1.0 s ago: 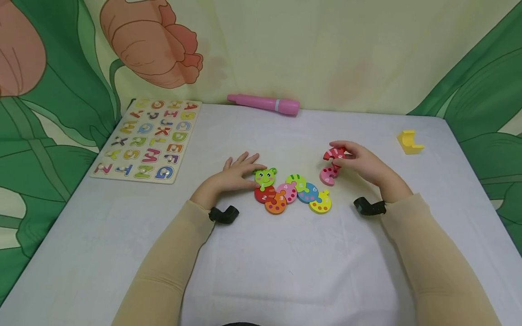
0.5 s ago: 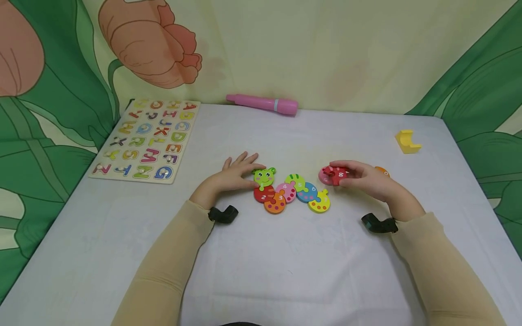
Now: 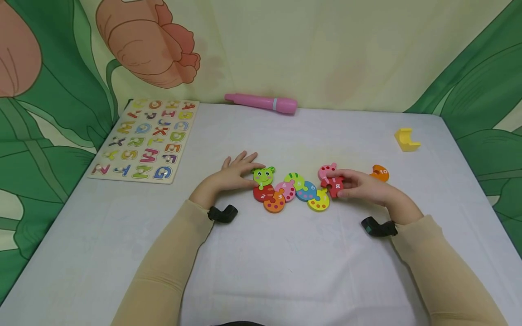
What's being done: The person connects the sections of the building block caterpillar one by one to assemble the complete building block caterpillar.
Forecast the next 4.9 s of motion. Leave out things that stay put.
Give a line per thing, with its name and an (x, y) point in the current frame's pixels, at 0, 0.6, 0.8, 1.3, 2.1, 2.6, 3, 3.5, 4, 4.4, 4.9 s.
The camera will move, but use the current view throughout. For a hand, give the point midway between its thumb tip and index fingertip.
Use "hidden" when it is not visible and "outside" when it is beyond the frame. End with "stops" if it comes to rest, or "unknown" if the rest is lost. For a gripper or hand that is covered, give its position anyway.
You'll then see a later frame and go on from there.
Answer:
pink dotted caterpillar block: (327, 172) (327, 172) (327, 172) (327, 172) (326, 167) (325, 165) (324, 166) (328, 169) (335, 168) (340, 174) (337, 180)
right hand: (335, 185) (331, 185) (330, 187) (330, 189) (326, 168) (323, 168) (320, 168) (325, 165) (333, 165) (340, 169) (340, 179)

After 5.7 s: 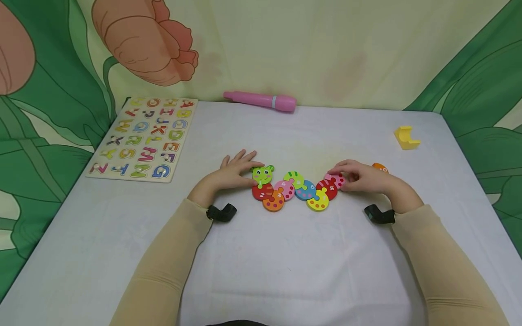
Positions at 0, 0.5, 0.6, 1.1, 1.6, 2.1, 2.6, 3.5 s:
orange caterpillar tail block number 10: (379, 169) (379, 169) (379, 169) (378, 173) (380, 175) (361, 184) (350, 187) (349, 189)
right hand: (338, 182) (381, 165) (384, 167) (381, 172) (381, 174) (367, 181) (355, 185) (355, 183)

